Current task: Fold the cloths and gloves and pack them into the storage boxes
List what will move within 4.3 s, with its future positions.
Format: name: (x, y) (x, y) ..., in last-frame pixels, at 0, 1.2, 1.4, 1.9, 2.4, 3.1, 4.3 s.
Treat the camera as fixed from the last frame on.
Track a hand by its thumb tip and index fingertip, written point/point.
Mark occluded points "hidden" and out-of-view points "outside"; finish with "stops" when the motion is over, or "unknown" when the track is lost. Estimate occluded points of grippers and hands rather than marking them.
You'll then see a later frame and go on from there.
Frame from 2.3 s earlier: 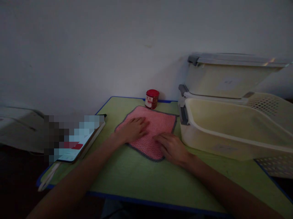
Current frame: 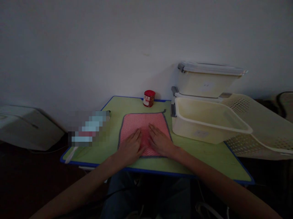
pink cloth with gray trim: (145, 134) (147, 146) (146, 148) (144, 145) (144, 142) stops
left hand: (144, 145)/(142, 132) (124, 173)/(141, 161) (116, 175)/(136, 167) (128, 135)/(125, 142) (129, 128)/(127, 133) (128, 128)/(127, 130) (137, 142)/(138, 130)
right hand: (149, 138)/(147, 128) (163, 176)/(151, 155) (173, 174)/(154, 162) (167, 140)/(165, 144) (163, 129)/(160, 130) (162, 128)/(159, 126) (148, 137)/(146, 128)

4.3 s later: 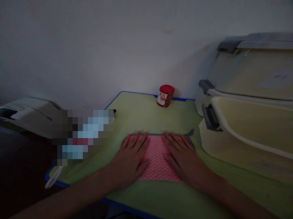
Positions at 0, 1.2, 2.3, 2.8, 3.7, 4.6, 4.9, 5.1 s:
pink cloth with gray trim: (157, 156) (151, 156) (151, 156) (151, 157) (159, 157) (161, 155) (161, 156) (157, 156)
left hand: (148, 159)/(150, 139) (126, 139)/(124, 124) (124, 138)/(126, 125) (122, 139)/(128, 132) (151, 160)/(151, 138) (166, 162)/(162, 137) (159, 161)/(161, 140) (148, 161)/(155, 143)
right hand: (165, 153)/(162, 137) (173, 151)/(171, 135) (171, 150)/(173, 133) (173, 150)/(173, 133) (168, 158)/(169, 137) (164, 165)/(165, 140) (163, 169)/(163, 142) (163, 170)/(163, 142)

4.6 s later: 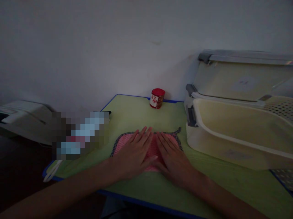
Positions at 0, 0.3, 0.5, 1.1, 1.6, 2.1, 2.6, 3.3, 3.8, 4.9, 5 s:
pink cloth with gray trim: (151, 151) (151, 152) (147, 152) (143, 152) (146, 151) (152, 150) (146, 150) (147, 150) (147, 149) (149, 164) (150, 164)
left hand: (154, 156)/(153, 135) (149, 156)/(151, 138) (139, 156)/(146, 141) (127, 150)/(131, 137) (113, 171)/(128, 171) (129, 142)/(133, 133) (135, 120)/(131, 108) (137, 122)/(135, 111) (141, 121)/(140, 119) (134, 178)/(138, 177) (134, 180)/(138, 180)
right hand: (153, 159)/(154, 137) (152, 163)/(154, 140) (152, 164)/(154, 140) (154, 163)/(152, 138) (181, 171)/(174, 153) outside/(161, 182) (147, 182)/(140, 162) (139, 172)/(131, 148) (139, 170)/(131, 149) (171, 172)/(166, 170) (171, 175)/(166, 174)

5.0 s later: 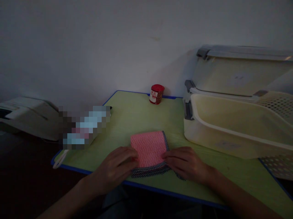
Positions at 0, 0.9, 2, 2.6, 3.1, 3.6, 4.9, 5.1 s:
pink cloth with gray trim: (149, 153) (149, 154) (151, 153) (151, 155) (152, 140) (149, 137) stops
left hand: (134, 165)/(138, 166) (134, 172)/(140, 174) (152, 156)/(152, 137) (155, 165)/(151, 139) (153, 143)/(151, 126) (160, 141)/(160, 144) (161, 138)/(157, 143) (161, 137)/(156, 141)
right hand: (168, 162)/(164, 162) (167, 166)/(166, 172) (155, 149)/(149, 136) (151, 157)/(150, 138) (155, 139)/(150, 127) (171, 158)/(167, 155) (166, 148)/(163, 151) (166, 147)/(161, 149)

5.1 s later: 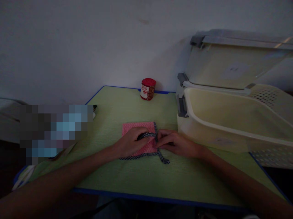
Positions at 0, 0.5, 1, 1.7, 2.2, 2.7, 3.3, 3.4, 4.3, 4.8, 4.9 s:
left hand: (153, 137)/(148, 142) (151, 135)/(147, 140) (149, 132)/(149, 135) (153, 146)/(148, 144) (154, 148)/(155, 144) (156, 147)/(160, 132) (158, 148)/(160, 131) (158, 148)/(159, 130) (154, 145)/(158, 132) (155, 147)/(159, 132) (156, 147)/(158, 131)
right hand: (159, 147)/(153, 150) (158, 153)/(155, 153) (155, 143)/(156, 147) (157, 144)/(157, 148) (161, 144)/(161, 147) (162, 145)/(162, 149) (163, 143)/(161, 146) (163, 144)/(162, 147) (158, 146)/(157, 149) (158, 144)/(156, 146) (156, 146)/(156, 148)

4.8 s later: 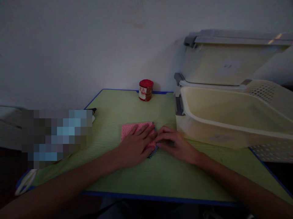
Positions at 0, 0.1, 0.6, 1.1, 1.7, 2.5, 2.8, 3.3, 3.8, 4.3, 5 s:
pink cloth with gray trim: (140, 139) (139, 139) (139, 140) (139, 140) (145, 136) (150, 148) (153, 147) (152, 148) (151, 147) (152, 146) (150, 140)
left hand: (154, 146)/(158, 132) (155, 146)/(157, 131) (155, 146)/(155, 129) (143, 162)/(148, 137) (131, 143)/(139, 136) (139, 137)/(145, 128) (149, 153)/(152, 132) (149, 154)/(151, 133) (148, 162)/(151, 149) (139, 163)/(151, 147) (140, 140)/(141, 145)
right hand: (157, 143)/(155, 146) (155, 145)/(155, 148) (156, 146)/(156, 150) (158, 146)/(152, 146) (162, 139)/(154, 138) (165, 138)/(155, 136) (158, 149)/(151, 133) (156, 155)/(151, 134) (157, 169)/(152, 150) (168, 156)/(152, 147) (163, 140)/(162, 143)

